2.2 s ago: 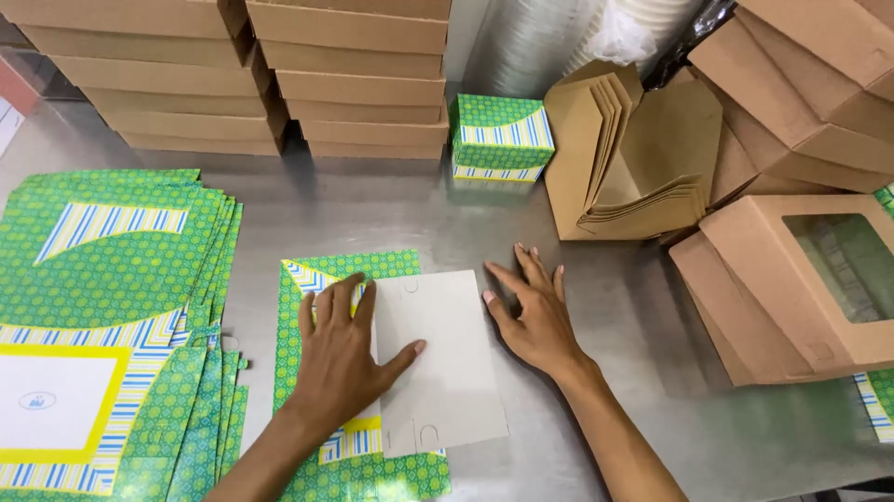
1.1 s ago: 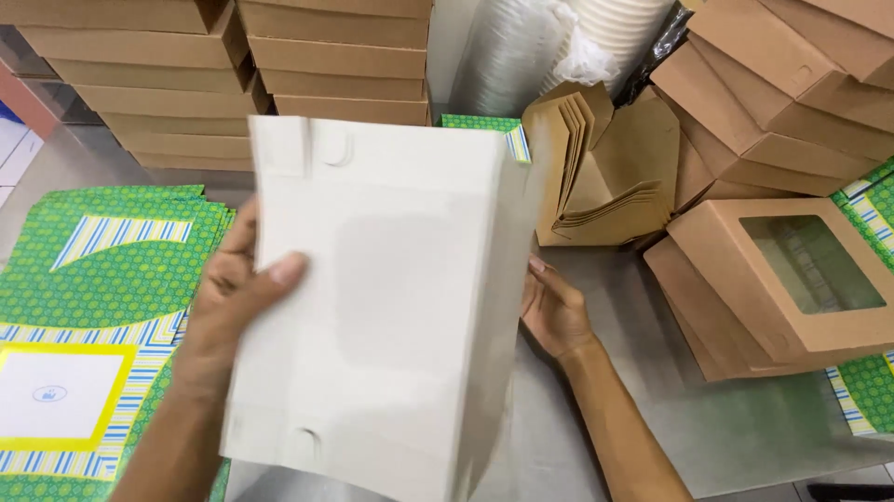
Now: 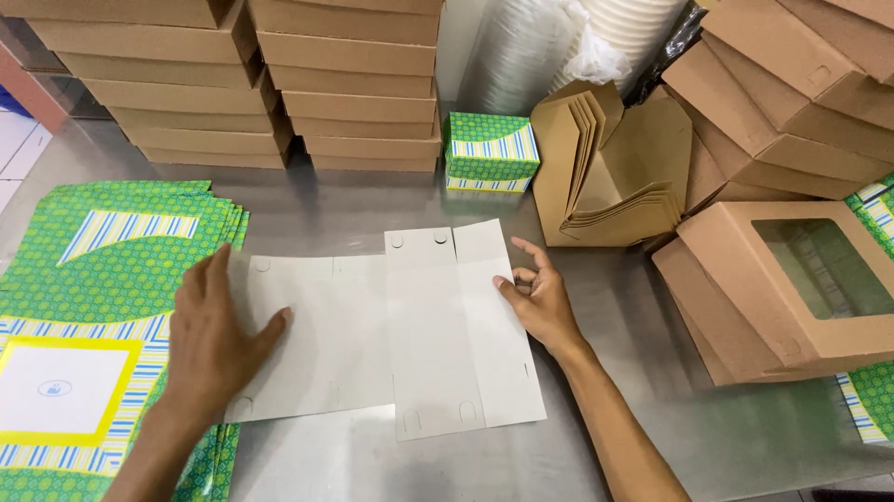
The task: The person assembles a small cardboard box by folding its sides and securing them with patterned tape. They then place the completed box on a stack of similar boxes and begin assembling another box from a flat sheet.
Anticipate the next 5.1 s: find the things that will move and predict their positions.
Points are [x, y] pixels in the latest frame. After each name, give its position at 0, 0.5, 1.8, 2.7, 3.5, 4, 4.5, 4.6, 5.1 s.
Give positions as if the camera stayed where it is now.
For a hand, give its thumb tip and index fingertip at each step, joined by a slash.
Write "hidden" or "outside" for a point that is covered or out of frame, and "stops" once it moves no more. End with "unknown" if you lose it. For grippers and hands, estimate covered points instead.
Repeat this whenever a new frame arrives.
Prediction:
green patterned foldable cardboard box with white interior: [384, 332] [385, 320] [387, 310] [361, 302] [358, 297] stops
left hand: [286, 314]/[223, 245] [470, 416]/[461, 328] [476, 410]/[469, 319] [438, 326]/[445, 315] [433, 325]/[447, 317] [433, 328]/[449, 326] [439, 339]/[453, 327] [438, 338]/[453, 326] [444, 352]/[457, 331]
right hand: [498, 279]/[510, 241] [509, 297]/[495, 306] [520, 326]/[518, 319] [462, 410]/[487, 307] [476, 334]/[469, 343] [467, 329]/[467, 336] [471, 337]/[465, 337] [467, 343]/[467, 338] [472, 344]/[477, 328]

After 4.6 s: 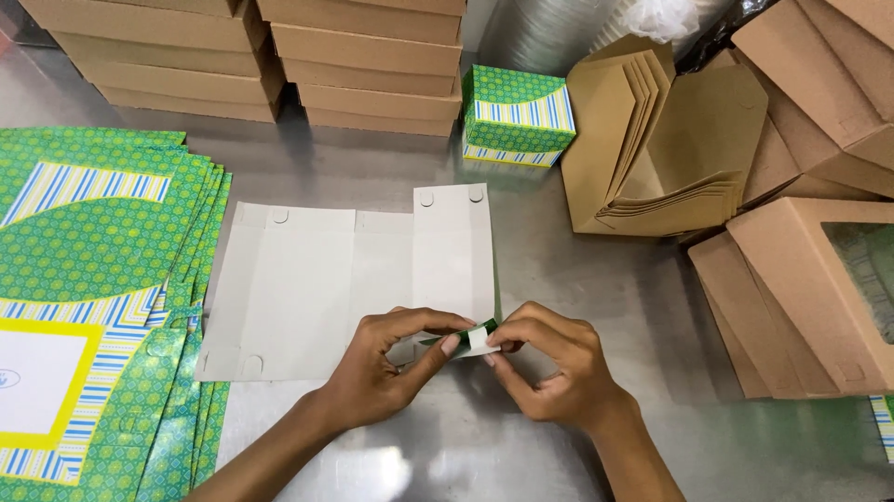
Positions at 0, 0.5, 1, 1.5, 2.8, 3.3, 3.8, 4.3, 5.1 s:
green patterned foldable cardboard box with white interior: [356, 283] [357, 284] [364, 285] [370, 288] [371, 290] [386, 289] [397, 280] [404, 271] [427, 279]
left hand: [457, 343]/[476, 328] [465, 360]/[479, 335] [480, 382]/[494, 361] [482, 379]/[494, 374] [442, 362]/[449, 357] [371, 415]/[393, 332] [376, 385]/[396, 328] [385, 324]/[390, 322] [436, 348]/[456, 345]
right hand: [490, 348]/[491, 343] [495, 349]/[504, 333] [515, 380]/[514, 365] [520, 382]/[516, 372] [509, 364]/[505, 358] [488, 354]/[492, 329] [493, 331]/[494, 329] [502, 330]/[501, 325] [455, 361]/[459, 360]

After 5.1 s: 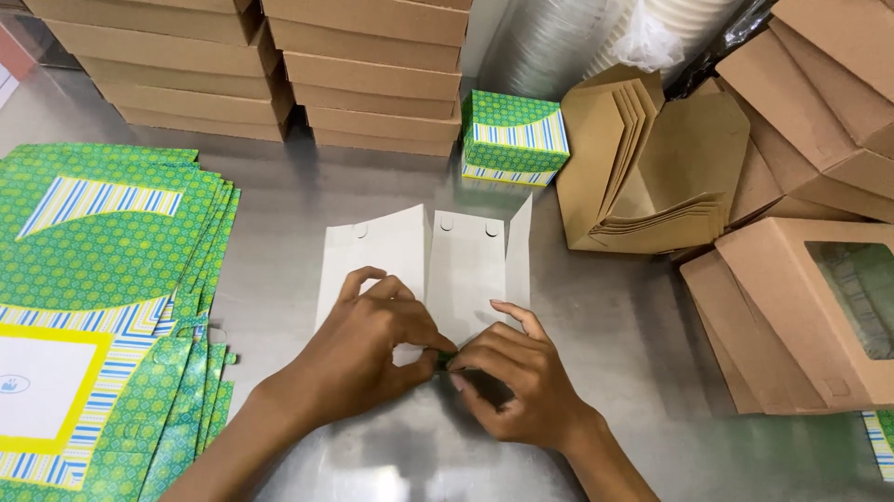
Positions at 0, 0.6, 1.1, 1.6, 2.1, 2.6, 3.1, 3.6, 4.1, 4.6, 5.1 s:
left hand: [434, 361]/[453, 358] [432, 351]/[439, 355] [434, 350]/[441, 357] [441, 346]/[442, 352] [436, 351]/[438, 353] [435, 353]/[440, 352] [436, 358]/[446, 363] [439, 357]/[443, 353] [437, 361]/[442, 355] [436, 372]/[450, 370] [442, 383]/[448, 375]
right hand: [452, 373]/[456, 372] [446, 369]/[456, 385] [452, 362]/[453, 375] [464, 357]/[461, 387] [460, 366]/[458, 393] [457, 371]/[455, 398] [456, 367]/[457, 392] [461, 361]/[456, 387] [460, 359]/[463, 368] [457, 362]/[461, 374] [454, 369]/[462, 367]

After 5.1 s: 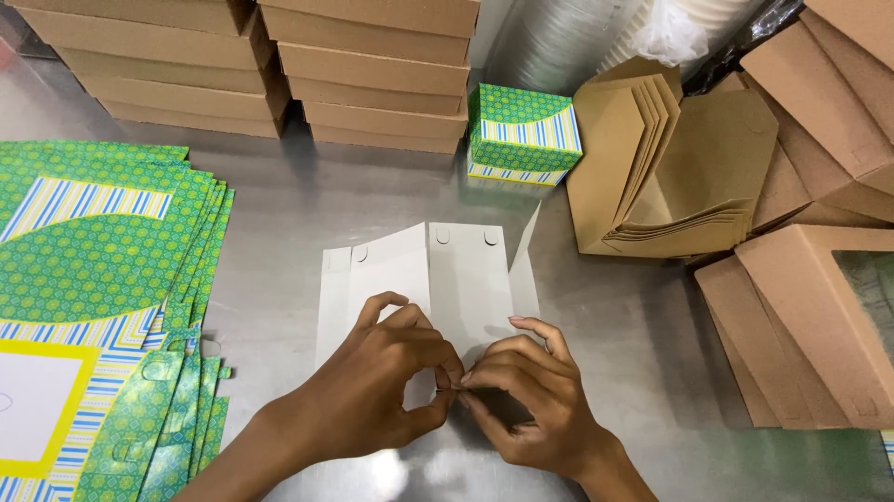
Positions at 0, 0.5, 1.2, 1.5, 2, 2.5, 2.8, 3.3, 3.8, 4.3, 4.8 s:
green patterned foldable cardboard box with white interior: [427, 311] [431, 311] [451, 321] [446, 319] [425, 298] [415, 307] [418, 339] [452, 326] [441, 302] [432, 292] [409, 273]
left hand: [448, 402]/[455, 393] [446, 400]/[459, 388] [434, 407]/[456, 411] [410, 373]/[430, 376] [339, 287]/[345, 244] [334, 346]/[315, 302] [314, 307]/[309, 333] [392, 301]/[387, 238] [396, 375]/[393, 369] [379, 328]/[370, 321] [376, 325]/[377, 306]
right hand: [462, 387]/[470, 387] [466, 385]/[474, 382] [550, 299]/[560, 263] [565, 318]/[558, 267] [490, 369]/[471, 329] [449, 437]/[418, 367] [440, 439]/[408, 384] [441, 394]/[431, 379] [439, 411]/[448, 387] [429, 424]/[406, 389] [421, 349]/[414, 346]

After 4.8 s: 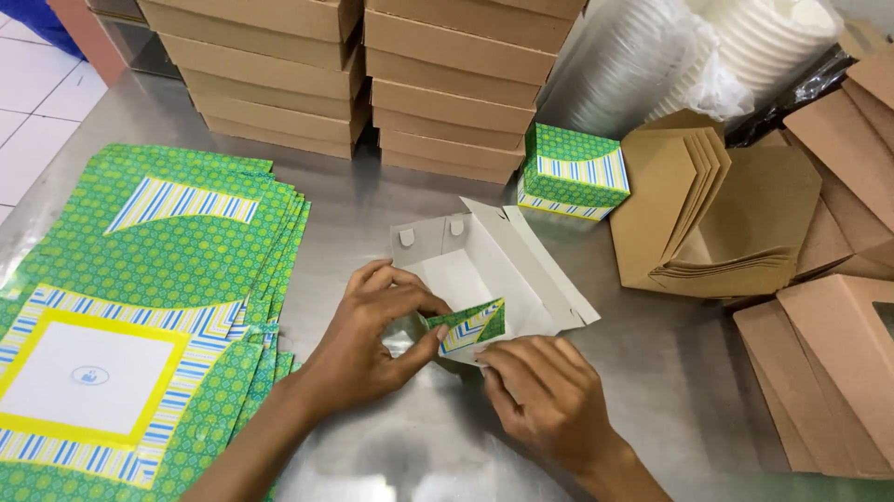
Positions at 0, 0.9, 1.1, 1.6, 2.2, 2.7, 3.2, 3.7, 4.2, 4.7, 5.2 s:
green patterned foldable cardboard box with white interior: [482, 289] [505, 305] [505, 304] [504, 304] [507, 310] [510, 315] [509, 317] [496, 300] [497, 297] [507, 295] [512, 300]
left hand: [448, 334]/[450, 317] [471, 380]/[479, 376] [474, 381]/[482, 372] [472, 385]/[477, 381] [480, 431]/[473, 391] [467, 423]/[472, 404] [457, 415]/[465, 405] [420, 371]/[426, 353] [471, 376]/[468, 322] [462, 381]/[469, 379] [470, 393]/[474, 396]
right hand: [489, 360]/[484, 356] [502, 387]/[497, 402] [506, 384]/[500, 398] [504, 382]/[499, 395] [486, 392]/[498, 397] [484, 408]/[496, 403] [470, 403]/[484, 407] [483, 395]/[493, 348] [523, 368]/[519, 361] [548, 353]/[541, 347] [550, 345]/[541, 337]

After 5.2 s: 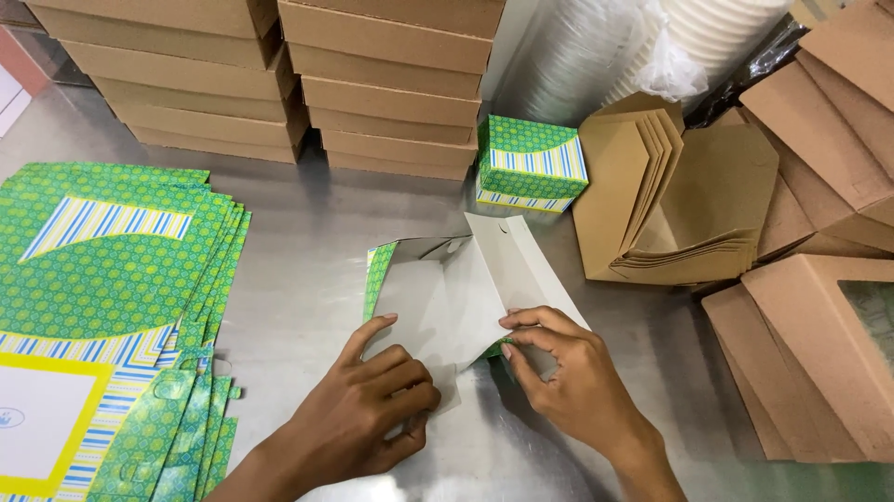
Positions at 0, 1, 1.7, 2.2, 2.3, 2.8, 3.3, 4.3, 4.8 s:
green patterned foldable cardboard box with white interior: [464, 304] [445, 317] [445, 319] [447, 320] stops
left hand: [421, 407]/[425, 411] [438, 391]/[435, 401] [443, 389]/[446, 399] [446, 393]/[451, 400] [444, 390]/[452, 400] [448, 391]/[451, 404] [451, 393]/[450, 405] [460, 400]/[461, 407] [460, 400]/[464, 409]
right hand: [507, 349]/[498, 341] [481, 368]/[473, 368] [473, 374]/[463, 372] [480, 379]/[470, 387] [476, 378]/[470, 386] [477, 379]/[463, 381] [476, 379]/[466, 380] [482, 388]/[476, 391] [482, 388]/[478, 392]

